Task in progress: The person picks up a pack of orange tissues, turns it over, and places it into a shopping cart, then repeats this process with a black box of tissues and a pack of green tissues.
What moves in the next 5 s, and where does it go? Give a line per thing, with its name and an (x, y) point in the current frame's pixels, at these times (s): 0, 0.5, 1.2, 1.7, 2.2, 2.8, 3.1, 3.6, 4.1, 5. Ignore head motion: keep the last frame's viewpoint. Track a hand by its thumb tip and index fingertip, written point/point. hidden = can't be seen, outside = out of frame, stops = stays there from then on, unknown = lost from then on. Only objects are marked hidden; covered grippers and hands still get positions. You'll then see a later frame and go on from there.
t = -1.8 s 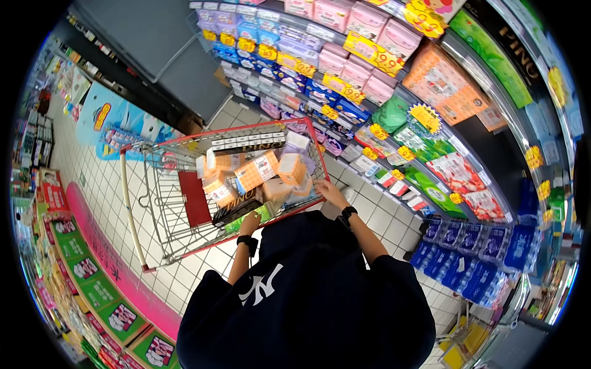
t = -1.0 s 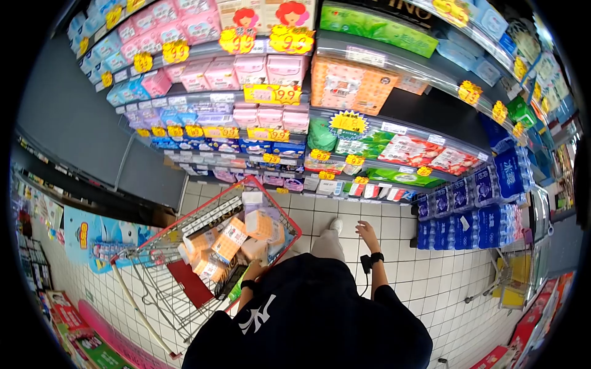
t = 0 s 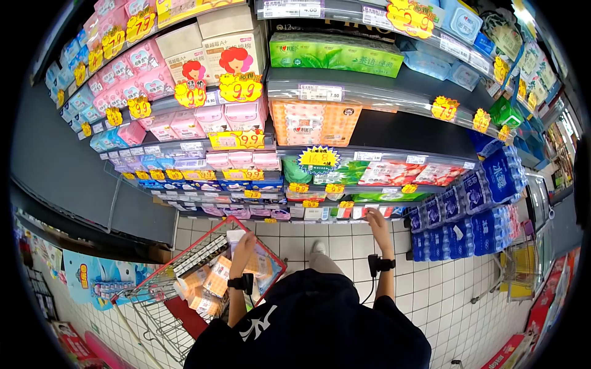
long green tissue pack: (335, 54) (335, 54) (335, 54) (337, 57) (336, 57) (340, 62) (337, 63) (341, 66) (357, 67) (358, 96)
left hand: (254, 238)/(253, 231) (253, 168)/(257, 160) (288, 79)/(282, 63) (296, 50)/(275, 37) (300, 51)/(274, 38) (302, 62)/(280, 42) (304, 59)/(276, 43) (306, 61)/(289, 50) (304, 66)/(281, 49) (301, 101)/(262, 80)
right hand: (369, 215)/(368, 207) (405, 161)/(401, 152) (423, 91)/(425, 73) (405, 62)/(410, 51) (404, 63)/(403, 52) (409, 63)/(416, 51) (396, 66)/(408, 50) (398, 71)/(404, 55) (419, 81)/(433, 61) (429, 104)/(448, 86)

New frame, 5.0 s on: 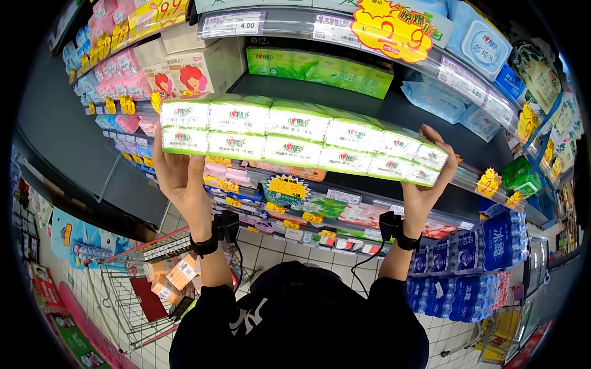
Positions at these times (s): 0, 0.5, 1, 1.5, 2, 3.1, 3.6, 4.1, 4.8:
long green tissue pack: (307, 137) (275, 157) (230, 182) (202, 202) (164, 221) (114, 262) (116, 284) (116, 294) (138, 285)
left hand: (197, 147)/(160, 123) (195, 172)/(147, 148) (176, 201)/(122, 167) (155, 222)/(115, 190) (129, 244)/(93, 219) (96, 281)/(75, 259) (97, 299)/(85, 284) (109, 315)/(93, 306) (121, 300)/(117, 296)
right hand: (400, 162)/(437, 140) (383, 169)/(420, 147) (349, 181)/(394, 149) (306, 198)/(354, 150) (257, 213)/(298, 158) (166, 259)/(182, 217) (149, 289)/(146, 250) (134, 293)/(126, 260) (153, 268)/(156, 253)

